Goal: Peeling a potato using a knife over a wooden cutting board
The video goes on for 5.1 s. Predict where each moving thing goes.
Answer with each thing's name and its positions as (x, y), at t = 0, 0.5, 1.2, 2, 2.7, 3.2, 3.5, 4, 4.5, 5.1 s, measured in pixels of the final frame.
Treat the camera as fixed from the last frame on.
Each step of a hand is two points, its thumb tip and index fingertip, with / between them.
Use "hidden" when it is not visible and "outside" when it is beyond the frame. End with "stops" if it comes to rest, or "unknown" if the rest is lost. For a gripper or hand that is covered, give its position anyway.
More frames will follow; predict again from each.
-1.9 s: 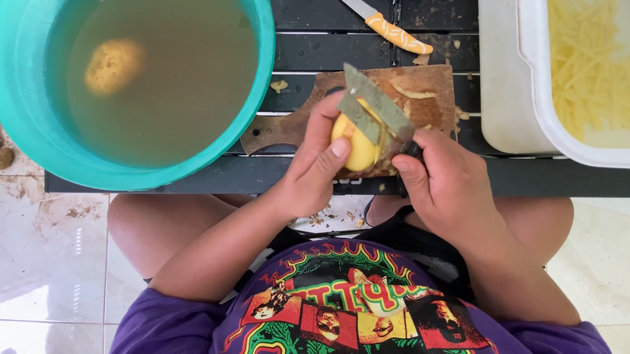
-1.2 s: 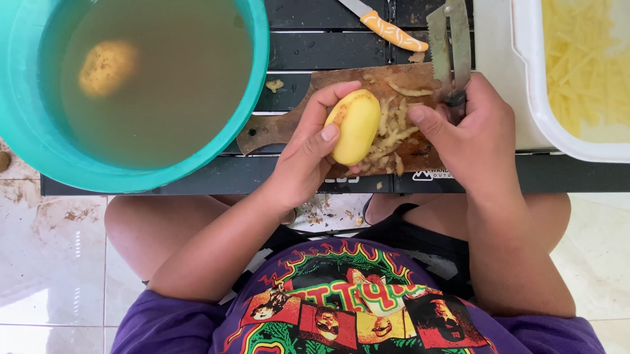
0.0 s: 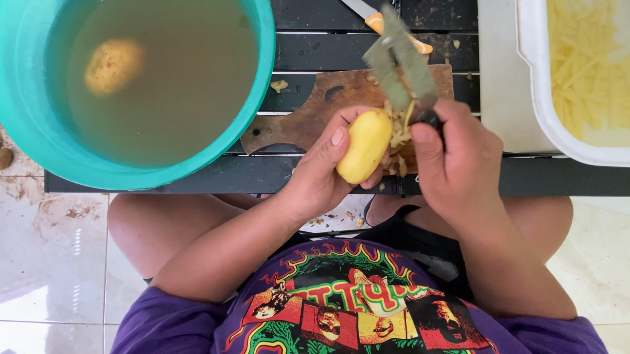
peeled yellow potato: (364, 146) (340, 124) (347, 137) (353, 118) (335, 103) (330, 104) (348, 125) (347, 136) (335, 112) (327, 110)
slotted metal peeler knife with dark handle: (407, 74) (428, 65) (355, 127) (462, 52) (383, 96) (350, 132) (348, 117) (359, 108) (413, 54) (359, 116)
left hand: (344, 133)/(379, 119) (316, 100)/(362, 116) (318, 128)/(352, 115) (361, 144)/(352, 89) (320, 100)/(339, 72) (293, 95)/(329, 68) (323, 124)/(352, 83) (327, 131)/(349, 82) (316, 117)/(334, 69) (304, 109)/(324, 73)
right hand: (422, 130)/(428, 115) (402, 127)/(440, 123) (378, 169)/(393, 155) (427, 105)/(447, 105) (410, 141)/(410, 116) (382, 165)/(391, 143) (384, 158)/(391, 133) (392, 158)/(398, 134) (425, 105)/(442, 98) (395, 156)/(397, 132)

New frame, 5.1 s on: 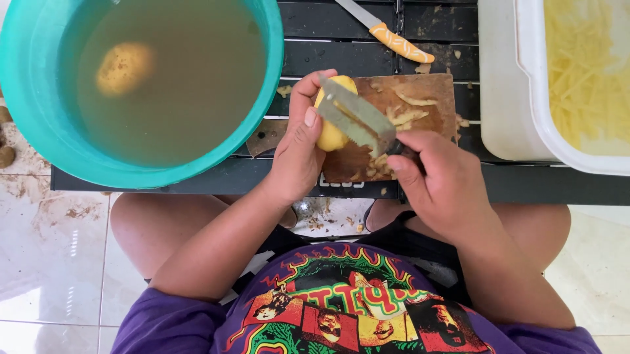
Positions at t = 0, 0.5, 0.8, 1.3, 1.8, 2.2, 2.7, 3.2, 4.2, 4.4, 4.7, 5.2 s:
peeled yellow potato: (334, 114) (353, 140) (357, 136) (342, 122) (350, 122) (358, 135) (365, 135) (340, 128) (358, 148) (353, 140) (343, 129) (334, 124)
slotted metal peeler knife with dark handle: (363, 121) (368, 110) (433, 73) (427, 77) (380, 119) (383, 119) (436, 87) (361, 144) (404, 97) (412, 88) (395, 98) (371, 134)
left hand: (313, 113)/(331, 79) (331, 143)/(349, 111) (335, 141)/(356, 101) (333, 129)/(351, 88) (367, 145)/(361, 81) (375, 165)/(377, 117) (378, 158)/(374, 102) (349, 140)/(349, 100) (363, 152)/(378, 123) (358, 152)/(368, 102) (343, 143)/(348, 104) (339, 125)/(336, 98)
right hand: (398, 161)/(400, 138) (396, 162)/(408, 138) (442, 125)/(457, 115) (420, 127)/(436, 123) (408, 159)/(403, 144) (410, 164)/(402, 149) (446, 129)/(438, 131) (384, 181)/(393, 163) (413, 137)/(433, 126) (421, 134)/(439, 119) (417, 144)/(418, 124) (397, 167)/(403, 153)

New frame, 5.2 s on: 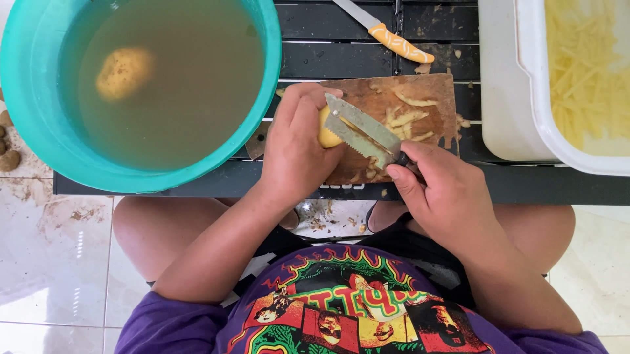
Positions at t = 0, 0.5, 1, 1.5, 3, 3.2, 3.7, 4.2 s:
peeled yellow potato: (332, 127) (332, 131) (350, 153) (361, 148) (342, 124) (338, 121) (369, 158) (341, 122)
slotted metal peeler knife with dark handle: (369, 137) (365, 136) (374, 115) (404, 95) (372, 128) (369, 139) (377, 122) (368, 135)
left hand: (337, 127)/(334, 101) (350, 140)/(328, 110) (372, 157)/(341, 134) (364, 157)/(372, 121) (358, 156)/(353, 95) (351, 158)/(345, 98) (364, 183)/(368, 136) (351, 151)/(342, 92)
right hand: (396, 170)/(402, 155) (390, 175)/(398, 156) (399, 161)/(400, 143) (413, 138)/(432, 130) (401, 160)/(406, 142) (398, 167)/(407, 150) (408, 160)/(411, 142) (393, 168)/(407, 151)

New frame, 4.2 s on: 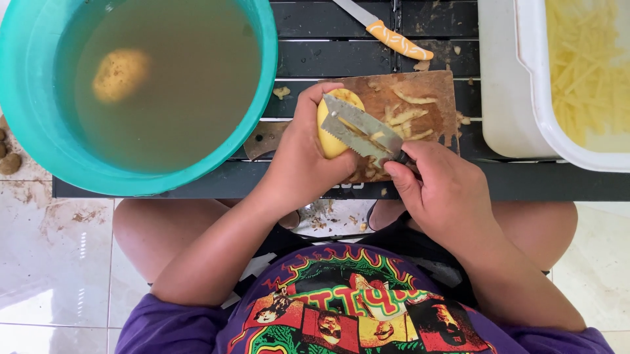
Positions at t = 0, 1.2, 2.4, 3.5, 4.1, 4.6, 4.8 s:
peeled yellow potato: (340, 122) (361, 149) (341, 129) (340, 128) (342, 139) (344, 153) (356, 161)
slotted metal peeler knife with dark handle: (367, 134) (404, 91) (364, 134) (382, 115) (375, 145) (366, 146) (360, 135)
left hand: (350, 151)/(340, 91) (353, 171)/(377, 117) (351, 154)/(335, 103) (351, 147)/(332, 108) (368, 169)/(346, 113) (351, 173)/(349, 120) (361, 177)/(363, 155)
right hand: (393, 167)/(407, 150) (419, 132)/(440, 120) (393, 173)/(402, 152) (411, 160)/(416, 140) (411, 173)/(413, 153) (402, 177)/(403, 156) (398, 170)/(400, 154)

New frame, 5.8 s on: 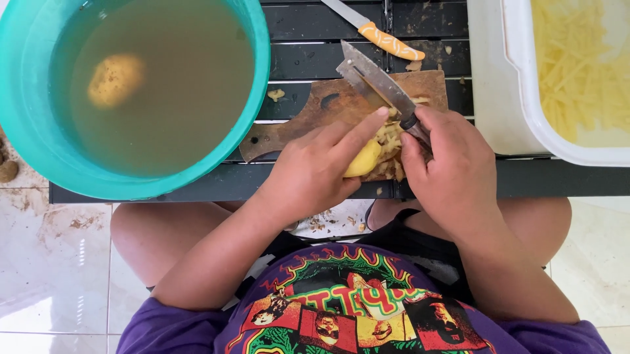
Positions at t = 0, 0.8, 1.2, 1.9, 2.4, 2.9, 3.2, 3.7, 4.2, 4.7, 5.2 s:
peeled yellow potato: (361, 157) (338, 129) (337, 133) (350, 152) (359, 165) (340, 153) (340, 142) (335, 126) (334, 122) (358, 142) (362, 155)
slotted metal peeler knife with dark handle: (384, 87) (385, 109) (371, 139) (362, 130) (380, 98) (409, 101) (414, 79) (407, 82) (366, 134) (401, 90) (383, 106)
left hand: (349, 173)/(382, 114) (353, 151)/(342, 100) (350, 157)/(339, 106) (360, 171)/(350, 121) (370, 182)/(351, 143) (318, 162)/(370, 129) (324, 169)/(352, 113) (360, 146)/(339, 97) (346, 146)/(329, 97) (365, 162)/(355, 121) (372, 173)/(357, 140)
right hand: (410, 132)/(418, 113) (416, 144)/(421, 130) (406, 166)/(411, 149) (399, 166)/(404, 152) (414, 139)/(416, 126) (394, 121)/(429, 134) (421, 119)/(442, 127) (414, 131)/(430, 124) (391, 167)/(402, 152) (421, 135)/(423, 133) (409, 149)/(409, 143)

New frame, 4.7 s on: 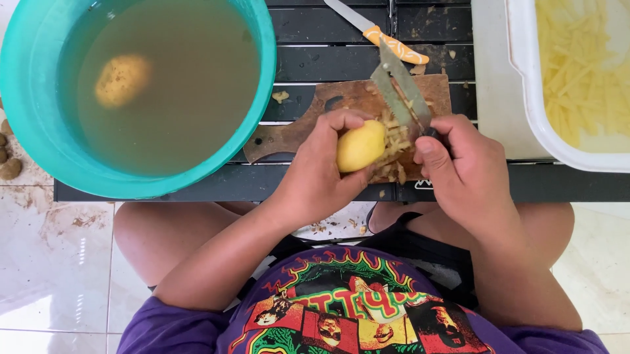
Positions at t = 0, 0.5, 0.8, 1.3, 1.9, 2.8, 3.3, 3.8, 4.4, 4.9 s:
peeled yellow potato: (361, 146) (366, 158) (354, 146) (338, 130) (362, 142) (337, 113) (330, 104) (347, 122) (355, 157) (322, 117)
slotted metal peeler knife with dark handle: (405, 94) (387, 110) (426, 107) (450, 75) (452, 100) (373, 117) (352, 131) (428, 61) (434, 97) (410, 77)
left hand: (369, 166)/(359, 125) (375, 176)/(361, 143) (368, 169)/(351, 126) (339, 133)/(338, 109) (352, 152)/(356, 150) (354, 136)/(330, 86) (348, 128)/(312, 90) (366, 151)/(330, 108) (347, 163)/(364, 107) (305, 115)/(333, 94)
right hand: (424, 139)/(426, 137) (412, 153)/(412, 147) (456, 120)/(438, 155) (413, 126)/(430, 121) (414, 151)/(412, 139) (403, 163)/(402, 143) (377, 174)/(388, 151) (417, 115)/(440, 103) (438, 115)/(464, 142) (409, 125)/(425, 119)

